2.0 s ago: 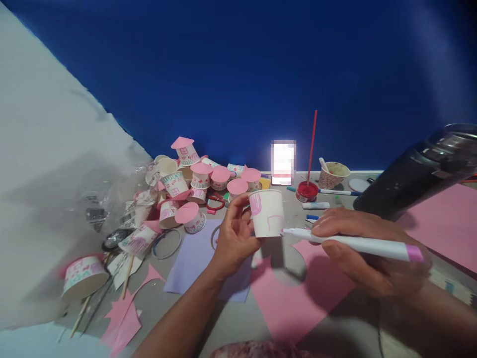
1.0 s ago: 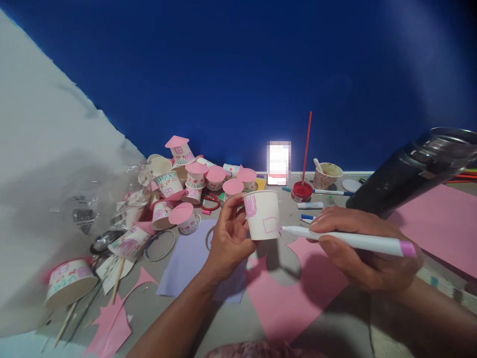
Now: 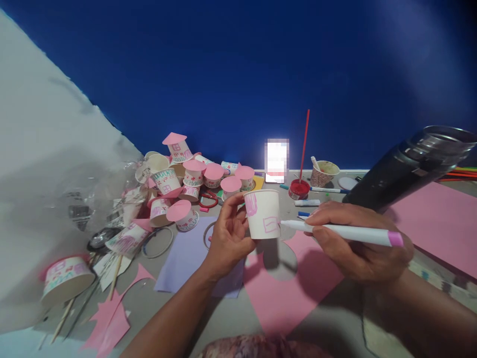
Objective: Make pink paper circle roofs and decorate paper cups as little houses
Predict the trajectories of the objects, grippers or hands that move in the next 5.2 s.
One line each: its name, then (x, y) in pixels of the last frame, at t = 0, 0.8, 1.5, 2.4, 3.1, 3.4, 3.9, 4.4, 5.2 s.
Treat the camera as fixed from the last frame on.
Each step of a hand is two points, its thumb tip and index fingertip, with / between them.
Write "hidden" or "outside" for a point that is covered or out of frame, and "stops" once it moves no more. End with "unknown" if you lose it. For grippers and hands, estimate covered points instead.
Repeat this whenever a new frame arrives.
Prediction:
white marker with pink end: (343, 232) (344, 235) (339, 240) (341, 240) (345, 243) (337, 246) (342, 238) (353, 234) (344, 226)
left hand: (270, 240)/(247, 197) (273, 244)/(250, 199) (272, 244)/(251, 199) (273, 245)/(251, 200) (274, 247)/(252, 200) (274, 246)/(252, 200) (274, 245)/(253, 200) (273, 245)/(251, 200) (269, 244)/(259, 200)
right hand: (316, 224)/(309, 231) (318, 226)/(308, 234) (318, 231)/(309, 245) (316, 232)/(307, 242) (319, 234)/(307, 245) (312, 239)/(301, 246) (314, 230)/(307, 243) (323, 225)/(317, 237) (318, 223)/(309, 222)

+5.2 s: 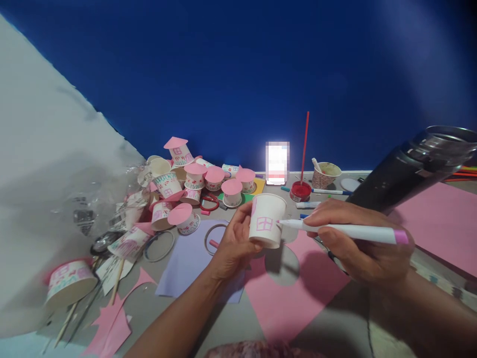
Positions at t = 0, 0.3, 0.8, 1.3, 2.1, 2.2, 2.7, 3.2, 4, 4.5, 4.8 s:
white marker with pink end: (344, 231) (339, 234) (341, 241) (342, 240) (349, 234) (346, 235) (348, 232) (333, 238) (331, 243) (353, 231) (359, 207)
left hand: (269, 249)/(259, 203) (270, 250)/(258, 202) (269, 250)/(257, 203) (269, 250)/(257, 203) (269, 249)/(256, 204) (270, 249)/(256, 204) (270, 249)/(256, 205) (278, 252)/(259, 208) (280, 256)/(260, 210) (276, 251)/(259, 207) (266, 252)/(263, 208)
right hand: (318, 227)/(308, 227) (317, 228)/(305, 230) (318, 234)/(307, 239) (318, 234)/(307, 238) (320, 231)/(309, 231) (317, 231)/(308, 231) (318, 230)/(308, 231) (309, 233)/(300, 240) (307, 238)/(298, 246) (321, 226)/(314, 237) (326, 207)/(318, 194)

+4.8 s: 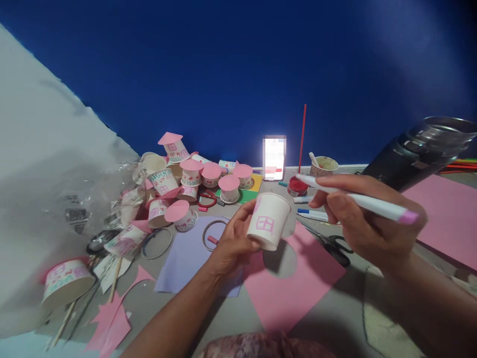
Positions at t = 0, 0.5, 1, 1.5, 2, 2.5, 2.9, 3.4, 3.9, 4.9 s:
white paper cup with drawn window: (268, 221) (269, 223) (274, 229) (273, 227) (265, 217) (257, 222) (265, 248) (265, 222) (266, 203) (265, 207)
white marker with pink end: (356, 199) (333, 208) (322, 228) (326, 225) (330, 195) (309, 190) (286, 214) (284, 198) (342, 181) (339, 211)
left hand: (264, 247)/(260, 203) (260, 247)/(261, 202) (269, 254)/(267, 207) (265, 253)/(264, 207) (267, 240)/(255, 199) (241, 218)/(268, 214) (262, 218)/(297, 237) (262, 243)/(259, 199) (258, 217)/(267, 194) (214, 240)/(216, 237)
right hand: (324, 200)/(315, 187) (328, 217)/(307, 211) (310, 230)/(296, 232) (310, 227)/(298, 231) (319, 202)/(307, 201) (291, 205)/(285, 188) (289, 274)/(265, 203) (283, 239)/(268, 194) (332, 177)/(316, 178) (332, 209)/(334, 214)

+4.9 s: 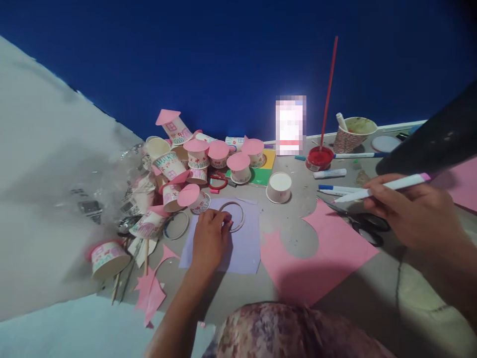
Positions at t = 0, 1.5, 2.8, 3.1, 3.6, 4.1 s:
white marker with pink end: (383, 188) (347, 235) (357, 178) (363, 181) stops
pink marker cap: hidden (300, 229) (337, 176) stops
white marker with teal end: (341, 189) (341, 189) (341, 189) (344, 186) (318, 230) (400, 200)
left hand: (226, 222)/(229, 218) (303, 224)/(295, 228) (284, 221)/(291, 221) (282, 221)/(289, 219) (300, 233)/(301, 237) (279, 210)/(271, 232)
right hand: (366, 184)/(365, 190) (333, 238)/(323, 236) (368, 192)/(359, 196) (369, 191)/(367, 192) (331, 230)/(327, 228) (364, 196)/(355, 213)

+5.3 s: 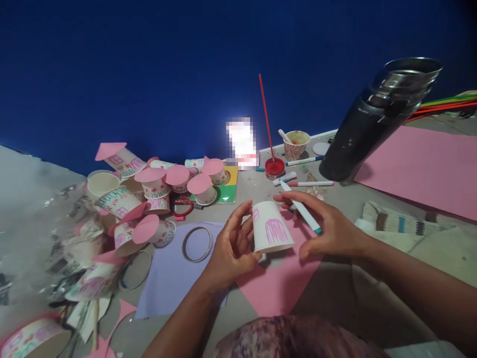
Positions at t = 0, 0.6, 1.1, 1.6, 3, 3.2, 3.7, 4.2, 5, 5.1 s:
white paper cup with drawn window: (271, 227) (256, 229) (263, 232) (262, 233) (263, 231) (263, 230) (262, 228) (262, 226) (276, 236) (275, 239)
white marker with teal end: (300, 207) (311, 221) (309, 249) (303, 259) (317, 250) (316, 246) (322, 244) (330, 242) (301, 215) (299, 218)
left hand: (267, 255)/(253, 204) (249, 252)/(250, 207) (260, 253)/(258, 212) (259, 256)/(257, 214) (261, 256)/(252, 212) (261, 256)/(250, 211) (265, 254)/(251, 210) (267, 255)/(249, 208) (282, 276)/(264, 211) (278, 273)/(261, 209)
right hand: (293, 259)/(281, 196) (302, 231)/(284, 209) (298, 253)/(298, 251) (298, 267)/(287, 263) (307, 262)/(299, 256) (309, 256)/(300, 250) (313, 255)/(304, 249) (316, 252)/(307, 246) (292, 262)/(283, 204) (290, 265)/(281, 207)

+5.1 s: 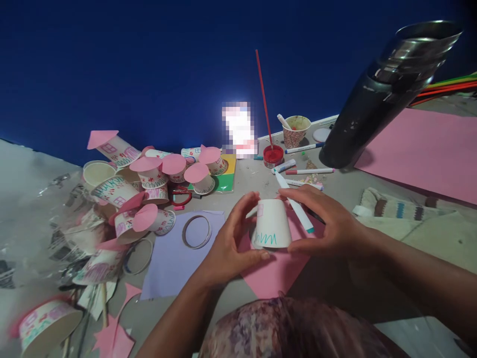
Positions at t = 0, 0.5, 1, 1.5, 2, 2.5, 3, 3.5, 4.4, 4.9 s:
white paper cup with drawn window: (271, 224) (260, 220) (261, 221) (259, 218) (259, 217) (259, 216) (258, 212) (257, 210) (271, 223) (257, 218)
white marker with teal end: (295, 203) (319, 227) (312, 241) (314, 235) (320, 233) (322, 225) (323, 221) (323, 214) (296, 199) (313, 209)
left hand: (274, 256)/(258, 195) (254, 245)/(253, 198) (257, 247)/(255, 201) (258, 246)/(251, 199) (260, 243)/(247, 198) (263, 243)/(248, 197) (263, 244)/(247, 195) (261, 243)/(246, 193) (273, 251)/(260, 202) (259, 243)/(249, 197)
right hand: (286, 248)/(277, 193) (318, 242)/(294, 230) (299, 255)/(292, 247) (303, 250)/(294, 243) (308, 246)/(297, 238) (310, 239)/(302, 231) (311, 234)/(302, 226) (314, 228)/(308, 219) (286, 255)/(278, 190) (301, 229)/(292, 197)

